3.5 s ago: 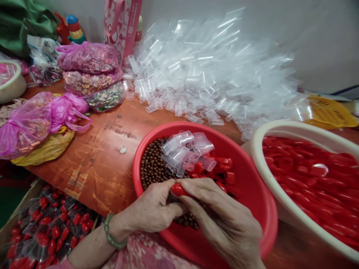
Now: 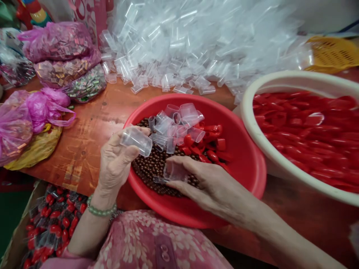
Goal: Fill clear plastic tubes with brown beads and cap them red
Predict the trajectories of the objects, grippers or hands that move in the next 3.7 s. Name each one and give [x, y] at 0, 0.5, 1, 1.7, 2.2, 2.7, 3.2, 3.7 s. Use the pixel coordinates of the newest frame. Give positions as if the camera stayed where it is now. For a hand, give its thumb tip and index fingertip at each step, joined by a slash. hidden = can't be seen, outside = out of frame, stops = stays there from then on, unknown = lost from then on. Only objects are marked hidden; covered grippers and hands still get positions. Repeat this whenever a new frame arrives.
clear plastic tube: [136, 141] hidden hidden [161, 156] [169, 161] [161, 167] [149, 160] [141, 155]
clear plastic tube: [176, 172] hidden hidden [179, 161] [181, 164] hidden hidden hidden
left hand: [147, 151]/[149, 135] [147, 152]/[148, 157] [156, 170]/[159, 168] [172, 174]/[171, 160] [176, 170]/[181, 157] [170, 172]/[174, 153] [163, 171]/[163, 149] [149, 170]/[153, 145]
right hand: [170, 179]/[164, 164] [194, 171]/[187, 174] unknown

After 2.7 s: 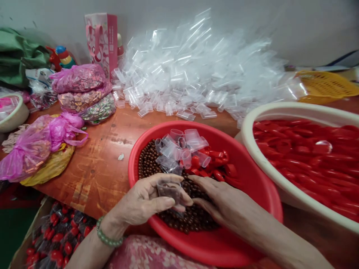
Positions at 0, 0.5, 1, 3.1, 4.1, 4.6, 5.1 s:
clear plastic tube: [170, 193] [158, 184] [150, 179] [138, 194] [137, 195] [139, 194] [144, 197]
left hand: [178, 199]/[181, 179] [172, 197]/[171, 174] [158, 195]/[161, 170] [146, 201]/[152, 187] [147, 201]/[154, 200] [150, 199]/[155, 192] [138, 188]/[153, 184]
right hand: [196, 194]/[186, 180] [176, 200]/[167, 200] [182, 204]/[168, 200] [154, 194]/[154, 205] [144, 194]/[142, 192] [146, 198]/[135, 191] [219, 193]/[213, 194]

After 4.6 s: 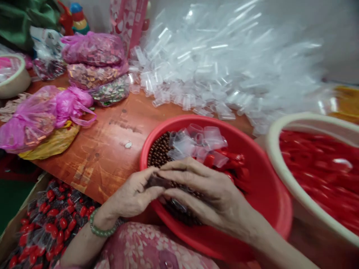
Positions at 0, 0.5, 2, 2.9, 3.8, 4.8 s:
clear plastic tube: [159, 182] [165, 186] [188, 188] [185, 182] [200, 194] [199, 180]
red cap: hidden hidden [231, 176] [209, 182] [236, 174] [210, 164]
red cap: hidden hidden [243, 194] [229, 192] hidden hidden
left hand: [171, 188]/[174, 182] [160, 175]/[175, 174] [218, 197]/[212, 182] [220, 187]/[214, 182] [213, 200]/[230, 184] [215, 201]/[215, 189]
right hand: [170, 188]/[158, 178] [236, 193]/[226, 192] [248, 193]/[231, 177] [226, 197]/[224, 186] [243, 174]/[230, 161] [211, 165]/[208, 160]

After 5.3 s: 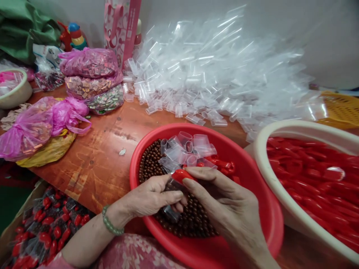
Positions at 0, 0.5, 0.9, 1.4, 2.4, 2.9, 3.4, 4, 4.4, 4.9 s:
clear plastic tube: [175, 187] [177, 193] [178, 194] [175, 188] [181, 227] [117, 246] hidden hidden hidden hidden
clear plastic tube: hidden hidden hidden hidden hidden [181, 205] [183, 196] [183, 201] [183, 202] [178, 193]
red cap: [183, 176] [185, 184] [187, 186] [181, 179] [184, 209] [120, 230] hidden hidden hidden hidden
left hand: [193, 196]/[185, 198] [186, 204]/[189, 201] [188, 204]/[186, 204] [192, 195]/[181, 199] [177, 184]/[191, 219] [115, 216]/[132, 238] [59, 220]/[54, 210] [185, 214]/[186, 190] [186, 210]/[193, 209] [187, 210]/[185, 199]
right hand: [184, 179]/[183, 175] [188, 191]/[182, 183] [191, 192]/[184, 183] [169, 202]/[178, 166] [174, 223]/[178, 195] [189, 237]/[185, 202] [186, 201]/[177, 187] [192, 215]/[186, 196] [190, 214]/[198, 212] [197, 198]/[197, 196]

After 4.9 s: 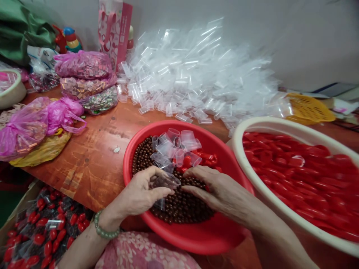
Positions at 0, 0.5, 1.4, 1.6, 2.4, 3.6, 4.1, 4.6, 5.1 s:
clear plastic tube: [166, 181] [166, 184] [161, 175] [154, 172] [161, 180] [159, 181] [161, 176] stops
red cap: hidden hidden [173, 172] [167, 171] [180, 186] [161, 165] stops
red cap: hidden hidden [179, 187] [168, 190] hidden hidden hidden hidden hidden
left hand: [173, 194]/[172, 185] [171, 188]/[175, 182] [174, 180]/[169, 177] [171, 175]/[164, 174] [182, 190]/[175, 181] [167, 194]/[180, 183] [176, 186]/[180, 190] [175, 184]/[173, 186] [176, 187]/[172, 185]
right hand: [183, 186]/[184, 185] [215, 174]/[213, 179] [177, 191]/[174, 184] [176, 193]/[166, 190] [181, 190]/[181, 186] [162, 166]/[166, 164] [164, 166]/[167, 163] [164, 169]/[166, 170] [167, 170]/[165, 168]

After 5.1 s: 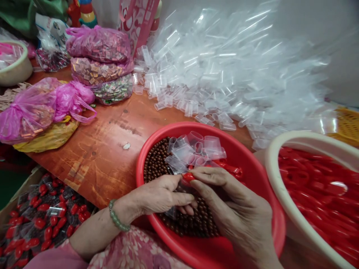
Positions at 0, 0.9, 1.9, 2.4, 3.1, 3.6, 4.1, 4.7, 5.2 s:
clear plastic tube: [185, 186] [180, 183] [188, 201] [74, 215] hidden hidden hidden hidden hidden
clear plastic tube: [171, 213] [171, 213] [171, 213] [171, 213] [191, 205] [187, 199] [182, 189] [198, 192] [188, 193]
red cap: [190, 177] [183, 174] [188, 184] [78, 208] hidden hidden hidden hidden hidden
left hand: [201, 202]/[196, 199] [196, 191]/[191, 198] [181, 169]/[194, 182] [77, 205]/[81, 211] [137, 208]/[143, 203] [168, 204]/[169, 183] [172, 197]/[167, 161] [193, 199]/[202, 188] [191, 202]/[204, 197]
right hand: [194, 181]/[193, 180] [170, 196]/[184, 165] [172, 202]/[182, 177] [189, 200]/[175, 187] [199, 208]/[193, 208] [166, 197]/[157, 191] [174, 198]/[166, 183] [191, 202]/[188, 204] [190, 202]/[193, 195]

